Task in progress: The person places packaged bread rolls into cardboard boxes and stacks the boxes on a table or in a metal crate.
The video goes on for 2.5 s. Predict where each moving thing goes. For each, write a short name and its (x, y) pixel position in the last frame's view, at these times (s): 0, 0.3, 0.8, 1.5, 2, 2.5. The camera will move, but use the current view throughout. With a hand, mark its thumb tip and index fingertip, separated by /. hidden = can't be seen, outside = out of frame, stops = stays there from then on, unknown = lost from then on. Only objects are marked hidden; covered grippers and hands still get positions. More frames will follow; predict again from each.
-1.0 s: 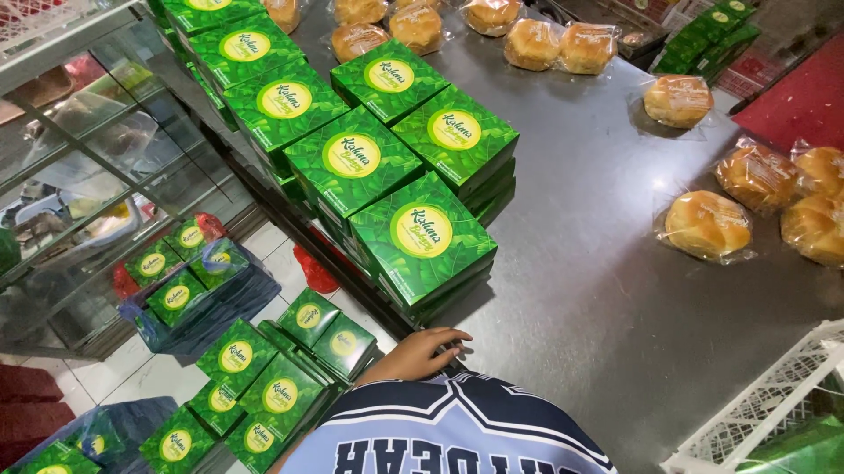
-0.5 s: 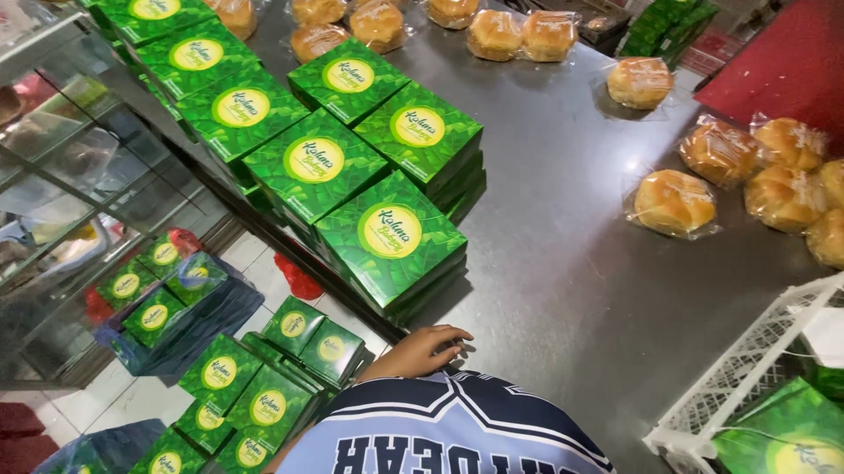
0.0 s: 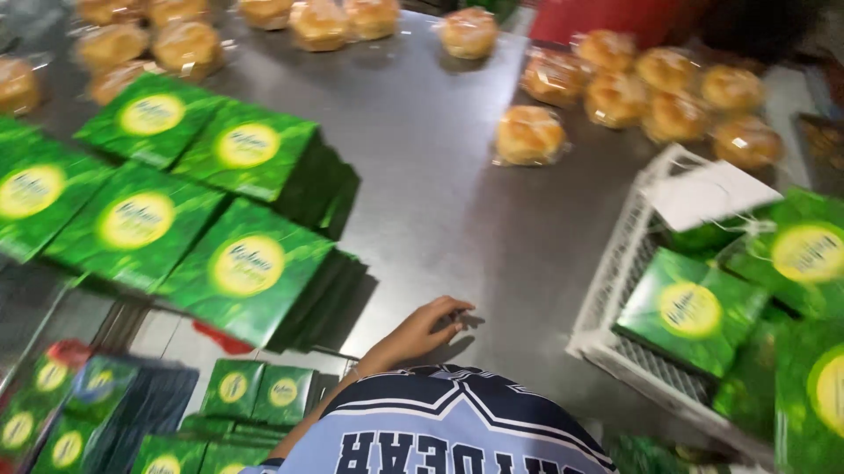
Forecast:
green Kaluna Bakery cardboard box: (815, 392) (673, 381) (537, 324) (492, 287) (482, 312) (415, 282)
left hand: (458, 329)/(472, 309) (516, 329)/(530, 261) (498, 312)/(481, 257) (422, 306)/(439, 249) (437, 336)/(438, 270) (356, 272)/(346, 238)
right hand: (801, 407)/(812, 371) (715, 404)/(744, 369) (587, 317)/(633, 296) (536, 253)/(540, 253) (507, 279)/(509, 279) (497, 169)/(488, 178)

